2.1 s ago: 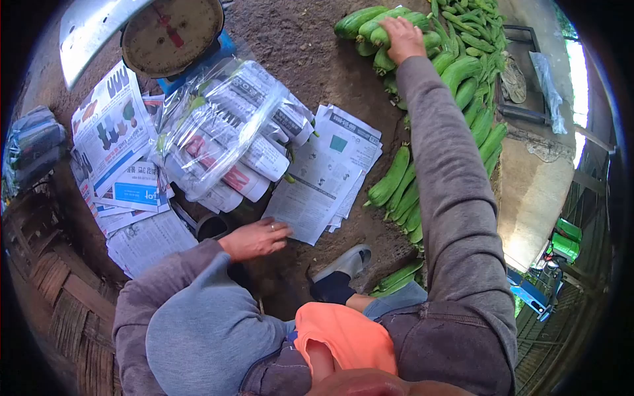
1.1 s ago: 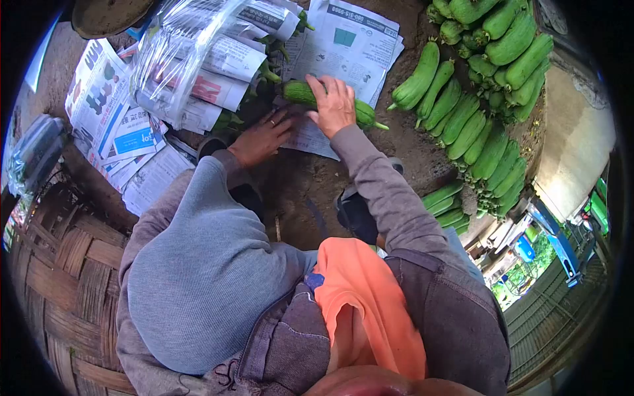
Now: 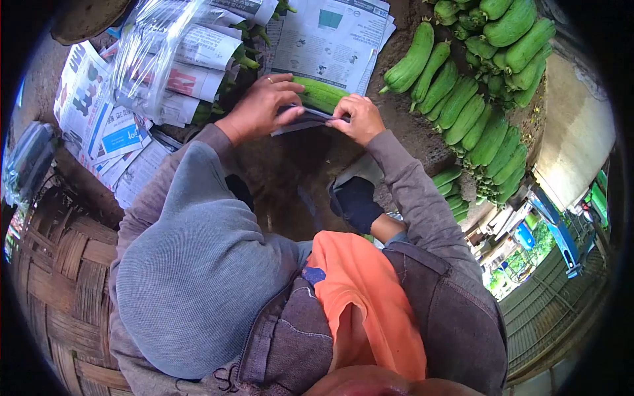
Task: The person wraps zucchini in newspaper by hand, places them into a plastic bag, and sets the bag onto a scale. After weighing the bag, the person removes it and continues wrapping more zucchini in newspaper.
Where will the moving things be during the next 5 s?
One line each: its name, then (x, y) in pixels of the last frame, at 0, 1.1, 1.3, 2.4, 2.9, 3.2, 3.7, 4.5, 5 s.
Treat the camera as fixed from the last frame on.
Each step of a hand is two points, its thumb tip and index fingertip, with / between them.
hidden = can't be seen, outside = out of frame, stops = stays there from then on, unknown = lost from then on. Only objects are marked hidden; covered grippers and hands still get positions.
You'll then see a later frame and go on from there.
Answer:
green zucchini: (319, 95) (301, 98) (306, 98) (316, 92) (308, 86) (309, 101) (305, 71) (252, 16) (240, 12)
newspaper sheet: (317, 71) (313, 86) (314, 82) (315, 105) (305, 85) (314, 95) (311, 75) (257, 19) (244, 15)
clear plastic bag of wrapped zucchini: (180, 57) (180, 57) (180, 57) (180, 57) (180, 57) (180, 57) (180, 57) (172, 47) (176, 30)
left hand: (297, 110)/(294, 103) (269, 142)/(278, 132) (269, 141)/(279, 131) (291, 96)/(294, 91) (296, 124)/(297, 119) (312, 111)/(320, 105) (320, 78)/(317, 60) outside (210, 7)/(201, 8)
right hand: (330, 126)/(338, 118) (317, 116)/(319, 91) (318, 114)/(317, 90) (332, 114)/(338, 108) (320, 105)/(323, 82) (312, 123)/(318, 100) (328, 101)/(341, 72) (285, 33)/(275, 5) (243, 54)/(254, 1)

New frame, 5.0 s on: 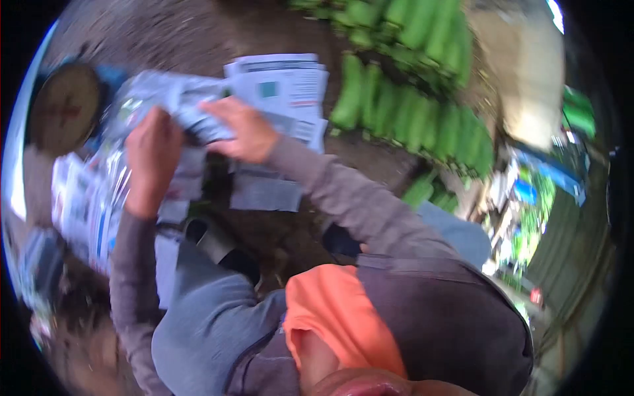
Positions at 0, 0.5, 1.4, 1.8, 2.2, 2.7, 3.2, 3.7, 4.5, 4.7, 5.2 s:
green zucchini: hidden hidden (328, 147) (283, 171) (281, 177) (278, 169) (281, 162) (257, 159) (257, 169) (240, 206) (242, 201)
newspaper sheet: (267, 178) (283, 160) (277, 158) (281, 152) (281, 152) (281, 147) (279, 141) (260, 157) (260, 166) (249, 189) (265, 195)
clear plastic bag of wrapped zucchini: (149, 139) (158, 150) stops
small stack of newspaper sheets: (277, 104) (277, 104) (277, 104) (277, 104) (277, 104) (277, 104) (277, 104) (277, 104) (277, 104) (277, 104) (284, 170)
left hand: (172, 120)/(165, 124) (260, 208)/(271, 193) (260, 201)/(270, 183) (254, 197)/(254, 191) (253, 204)/(255, 198) (252, 208)/(257, 198) (254, 170)/(253, 165) (264, 176)/(269, 174) (256, 182)/(251, 178) (241, 195)/(239, 186) (249, 206)/(250, 191)
right hand: (211, 152)/(203, 104) (410, 93)/(415, 89) (374, 148)/(370, 130) (313, 174)/(310, 157) (318, 175)/(311, 161) (318, 172)/(310, 159) (303, 187)/(296, 180) (277, 177)/(274, 154) (265, 191)/(274, 166) (257, 207)/(257, 184) (272, 158)/(255, 125)

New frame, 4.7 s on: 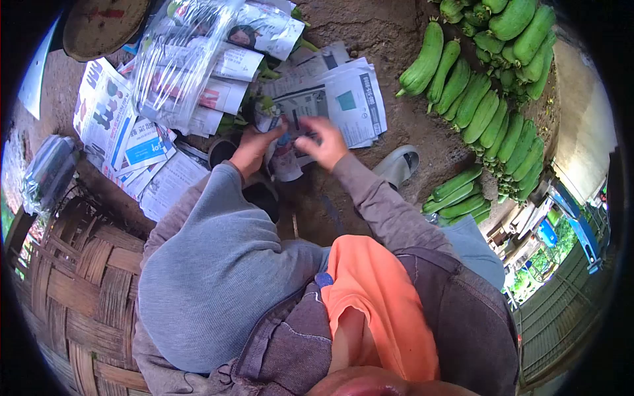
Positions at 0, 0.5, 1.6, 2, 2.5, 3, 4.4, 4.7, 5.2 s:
green zucchini: (277, 139) (282, 133) (267, 145) (280, 134) (312, 115) (299, 117) (317, 104) (310, 117) (331, 64)
newspaper sheet: (292, 124) (307, 134) (312, 110) (313, 116) (314, 111) (318, 106) (323, 93) (312, 114) (337, 67)
small stack of newspaper sheets: (339, 99) (331, 113) (339, 83) stops
left hand: (283, 127)/(282, 117) (288, 141)/(293, 125) (258, 148)/(236, 132) (248, 138)/(240, 127) (259, 139)/(252, 135) (271, 133)/(271, 138) (282, 131)/(289, 137) (309, 115)/(321, 119) (349, 90)/(335, 47)
right hand: (296, 144)/(303, 120) (327, 96)/(318, 57) (286, 150)/(296, 133) (289, 153)/(296, 132) (321, 131)/(325, 110) (308, 144)/(317, 121) (320, 128)/(323, 111) (316, 129)/(321, 113) (338, 110)/(354, 65)

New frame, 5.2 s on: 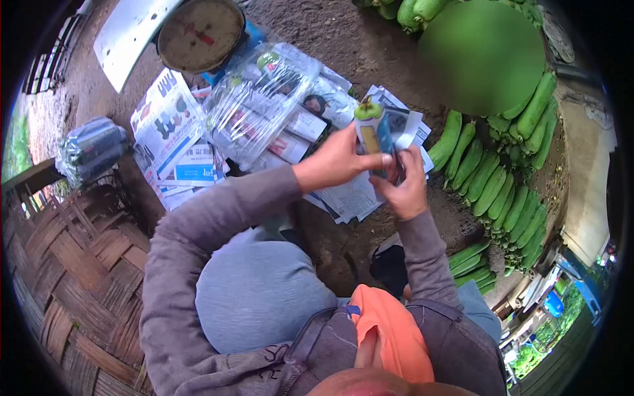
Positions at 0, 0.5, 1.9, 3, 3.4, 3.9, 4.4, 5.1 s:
green zucchini: (376, 142) (364, 90) (333, 63) hidden hidden hidden hidden hidden
green zucchini: (461, 148) (461, 148) (461, 148) (461, 148) (461, 148) (461, 148) (462, 150) (368, 154)
newspaper sheet: (377, 144) (367, 91) (334, 64) hidden hidden hidden hidden hidden
newspaper sheet: (378, 148) (378, 148) (378, 148) (368, 158) (359, 149) (357, 151) (368, 155) (371, 145)
clear plastic bag of wrapped zucchini: (275, 109) (280, 109) (276, 98) (267, 98) stops
left hand: (388, 162)/(381, 129) (322, 66)/(308, 62) (330, 53)/(326, 49) (327, 195)/(340, 171) (315, 178)/(308, 154) (310, 173)/(297, 164) (324, 182)/(313, 173) (329, 173)/(322, 165)
right hand: (376, 176)/(392, 144) (384, 108)/(378, 91) (328, 69)/(332, 58) (500, 151)/(514, 148) (495, 153)/(509, 146) (460, 157)/(466, 158) (453, 164)/(465, 164) (383, 171)/(382, 160)

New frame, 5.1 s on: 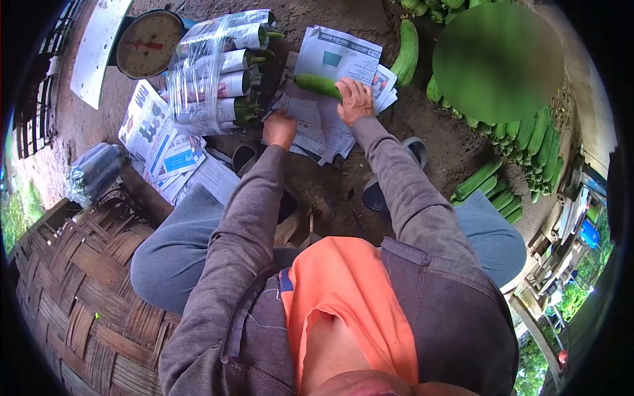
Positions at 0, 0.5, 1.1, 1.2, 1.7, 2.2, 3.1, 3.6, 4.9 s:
green zucchini: (323, 86) (322, 97) (320, 96) (320, 96) (338, 87) (336, 76) (311, 33) (263, 34) (223, 52)
newspaper sheet: (327, 79) (329, 80) (331, 70) (333, 69) (338, 68) (330, 67) (306, 31) (272, 38) (237, 55)
left hand: (292, 116)/(285, 112) (299, 105)/(298, 111) (308, 119)/(302, 103) (305, 117)/(303, 106) (310, 76)/(306, 73) (314, 87)/(318, 93) (292, 48)/(282, 53) (219, 50)/(209, 55) (212, 53)/(206, 60)
right hand: (344, 97)/(336, 86) (334, 109)/(332, 98) (334, 113)/(338, 112) (333, 112)/(337, 109) (326, 102)/(329, 97) (331, 85)/(333, 68) (329, 56)/(336, 34) (297, 45)/(294, 26) (252, 62)/(237, 35)

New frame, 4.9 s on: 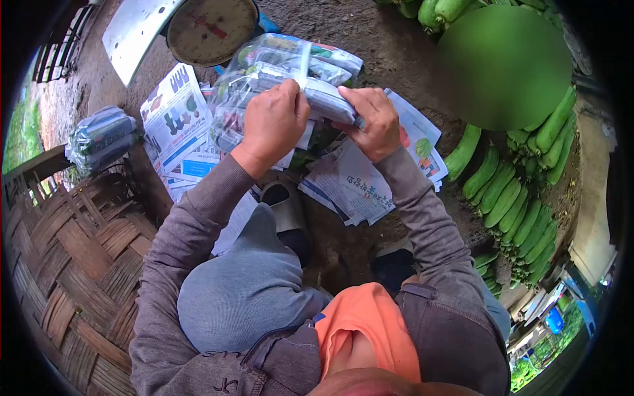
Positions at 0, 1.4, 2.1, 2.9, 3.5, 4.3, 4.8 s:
clear plastic bag of wrapped zucchini: (277, 94) (267, 106) (279, 102) (155, 1) (161, 5) outside outside
left hand: (304, 96)/(293, 100) (226, 152)/(246, 141) (187, 180)/(210, 130) (86, 59)/(101, 47) (93, 69)/(107, 63) (210, 115)/(183, 93) (342, 222)/(362, 199)
right hand: (340, 124)/(342, 89) (313, 51)/(307, 68) (439, 82)/(412, 84) unknown

